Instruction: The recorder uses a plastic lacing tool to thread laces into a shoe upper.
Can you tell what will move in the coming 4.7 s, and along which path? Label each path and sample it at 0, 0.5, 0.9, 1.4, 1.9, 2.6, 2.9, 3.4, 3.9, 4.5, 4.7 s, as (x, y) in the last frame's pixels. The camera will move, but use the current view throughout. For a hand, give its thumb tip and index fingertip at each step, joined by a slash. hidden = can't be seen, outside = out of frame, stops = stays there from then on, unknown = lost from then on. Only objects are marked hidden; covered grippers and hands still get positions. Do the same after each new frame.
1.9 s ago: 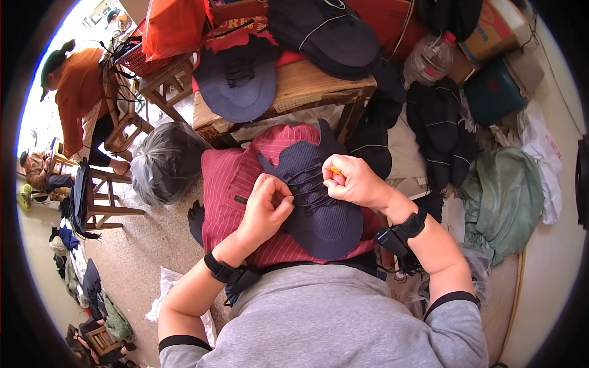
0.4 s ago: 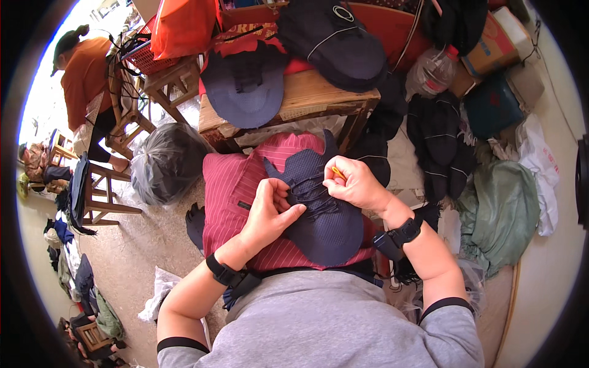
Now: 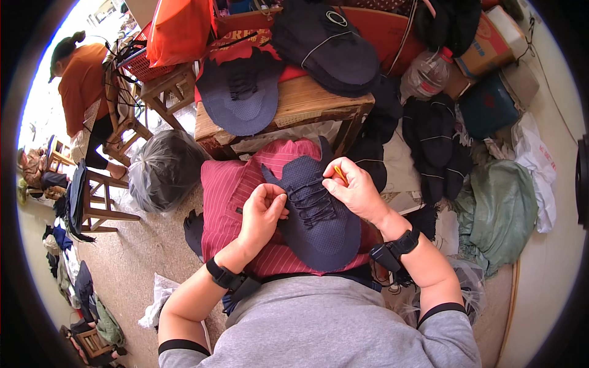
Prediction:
navy knit shoe upper: (314, 208) (313, 208) (314, 208) (316, 209) (315, 207) (297, 183) (251, 74) (240, 86) stops
navy knit shoe upper: (193, 231) (193, 231) (193, 231) (193, 231) (193, 231) (193, 231) (193, 231) (193, 231) (189, 230) (180, 221) (200, 184)
yellow plastic lacing tool: (341, 174) (339, 170) (341, 171) (347, 171) (352, 171) hidden hidden hidden (323, 153) hidden hidden
left hand: (284, 194)/(282, 192) (291, 194)/(287, 201) (287, 193)/(284, 199) (302, 190)/(298, 184) (288, 207)/(277, 180) (214, 211)/(212, 203) (200, 233)/(200, 230) (218, 252)/(209, 259) (220, 251)/(203, 260) (170, 229)/(167, 223) (182, 208)/(183, 184)

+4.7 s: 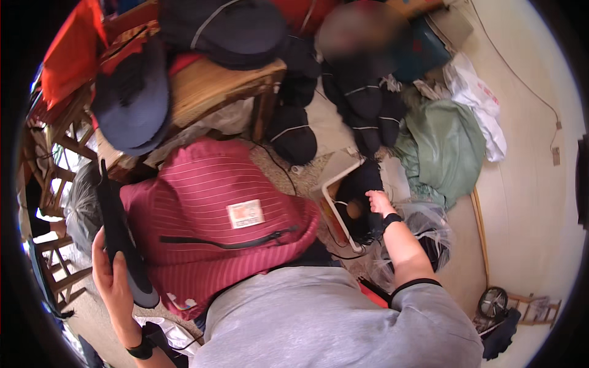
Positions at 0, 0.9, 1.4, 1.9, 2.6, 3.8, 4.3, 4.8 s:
navy knit shoe upper: (120, 235) (247, 208) (231, 210) (221, 207) stops
yellow plastic lacing tool: hidden (333, 204) (334, 201) (295, 264) (312, 270) (223, 207) (228, 219) (223, 215)
black shoelace: hidden hidden hidden hidden (279, 288) (212, 222) (221, 231) hidden
left hand: (120, 258)/(110, 232) (246, 245)/(253, 222) (245, 245)/(255, 223) (252, 242)/(264, 202) (138, 204)/(148, 182) (216, 216)/(217, 211) (221, 224)/(219, 223) (219, 222)/(217, 223)
right hand: (361, 190)/(363, 192) (335, 211)/(340, 209) (339, 202)/(342, 202) (289, 270)/(283, 265) (312, 272)/(310, 267) (223, 216)/(206, 204) (230, 229)/(238, 238) (231, 228)/(216, 205)

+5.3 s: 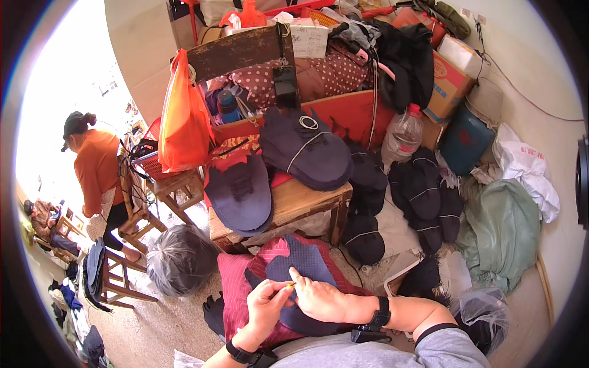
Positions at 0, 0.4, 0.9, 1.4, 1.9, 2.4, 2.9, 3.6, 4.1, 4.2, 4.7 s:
navy knit shoe upper: (299, 276) (299, 276) (299, 276) (299, 276) (299, 274) (299, 279) (313, 286) stops
yellow plastic lacing tool: (291, 284) (295, 289) (301, 295) (317, 287) (323, 272) (328, 261) (343, 263) (313, 268) (301, 273) (305, 273) (293, 290)
black shoelace: hidden hidden (293, 294) (294, 301) hidden hidden hidden (322, 267) (312, 268) (313, 268) (310, 273)
left hand: (289, 287)/(290, 287) (285, 287)/(285, 286) (282, 283)/(285, 285) (289, 293)/(294, 293) (303, 292)/(303, 277) (321, 313)/(326, 282) (315, 319)/(324, 293) (313, 318)/(322, 295) (308, 276)/(294, 270) (309, 275)/(294, 274) (293, 302)/(280, 306)
right hand: (298, 297)/(296, 268) (294, 292)/(292, 269) (307, 299)/(299, 281) (316, 291)/(299, 289) (317, 257)/(315, 256) (324, 268)/(333, 276) (347, 271)/(351, 273) (324, 265)/(324, 266) (315, 261)/(315, 264) (315, 260)/(315, 263) (319, 259)/(321, 260)

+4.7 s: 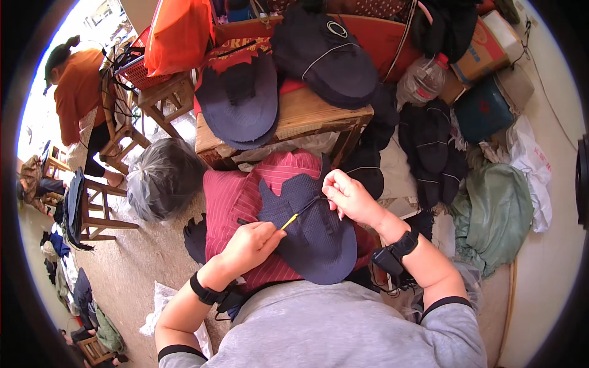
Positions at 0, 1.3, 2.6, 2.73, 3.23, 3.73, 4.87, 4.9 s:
yellow plastic lacing tool: (288, 223) (322, 198) (313, 199) (298, 208) (305, 202) (303, 204) (296, 213) (296, 212)
black shoelace: (310, 204) (334, 199) hidden hidden hidden hidden (308, 206) (308, 205)
left hand: (287, 238)/(272, 242) (318, 251)/(328, 223) stops
right hand: (322, 189)/(324, 190) (337, 195)/(340, 193) (320, 193)/(326, 188) (307, 203)/(313, 196) (323, 196)/(330, 194) (313, 202)/(314, 199) stops

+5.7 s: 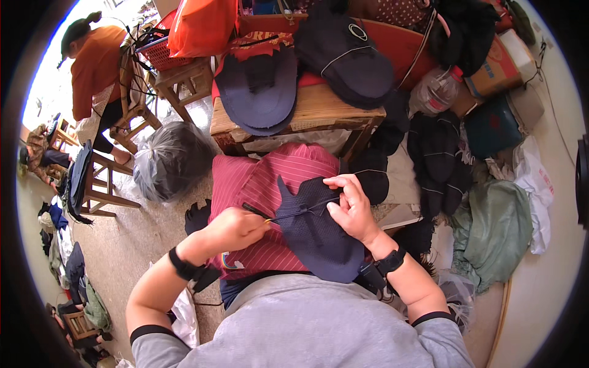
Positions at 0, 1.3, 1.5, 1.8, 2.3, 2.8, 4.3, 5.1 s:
yellow plastic lacing tool: (268, 221) (191, 220) (199, 221) (214, 224) (244, 229) (283, 233) (324, 207) (348, 204)
black shoelace: (302, 211) (310, 206) (286, 210) (297, 210) (296, 215) (307, 208) (241, 193) (305, 215)
left hand: (272, 233)/(259, 233) (176, 194)/(177, 178) (247, 211)/(259, 197) (294, 215)/(291, 208) (286, 231)/(283, 223) (287, 217)/(304, 211) (312, 217)/(316, 206) (296, 243)/(314, 228)
right hand: (330, 206)/(326, 184) (342, 203)/(344, 197) (344, 202)/(342, 198) (344, 199)/(342, 198) (336, 200)/(337, 201) (347, 197)/(348, 190) (331, 212)/(333, 204) (374, 198)/(375, 193)

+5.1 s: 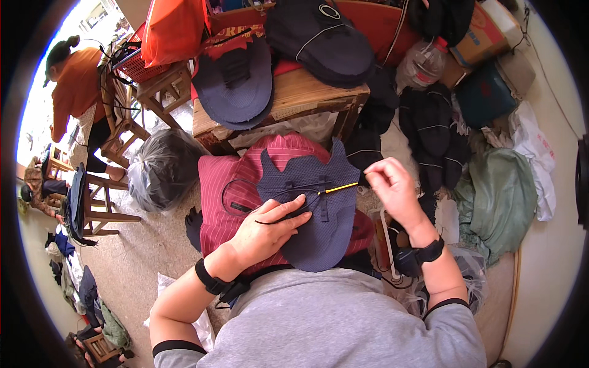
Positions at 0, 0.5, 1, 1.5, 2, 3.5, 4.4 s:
navy knit shoe upper: (313, 206) (314, 208) (316, 208) (315, 207) (315, 207) (329, 207) (326, 207)
yellow plastic lacing tool: (342, 188) (362, 196) (360, 175) (359, 172) (369, 148) (336, 200) (329, 206)
black shoelace: (299, 204) (323, 197) (321, 194) (319, 192) (318, 197) (334, 189) (330, 191)
left hand: (293, 234)/(310, 216) (293, 234)/(311, 219) (291, 237)/(313, 220) (291, 237)/(312, 220) (289, 242)/(313, 220) (300, 237)/(324, 221) (299, 238)/(322, 222)
right hand: (368, 179)/(369, 173) (366, 201)/(375, 202) (361, 176)/(355, 169) (351, 185)/(338, 166) (374, 163)/(365, 169) (352, 204)/(356, 199) (344, 210)/(347, 207)

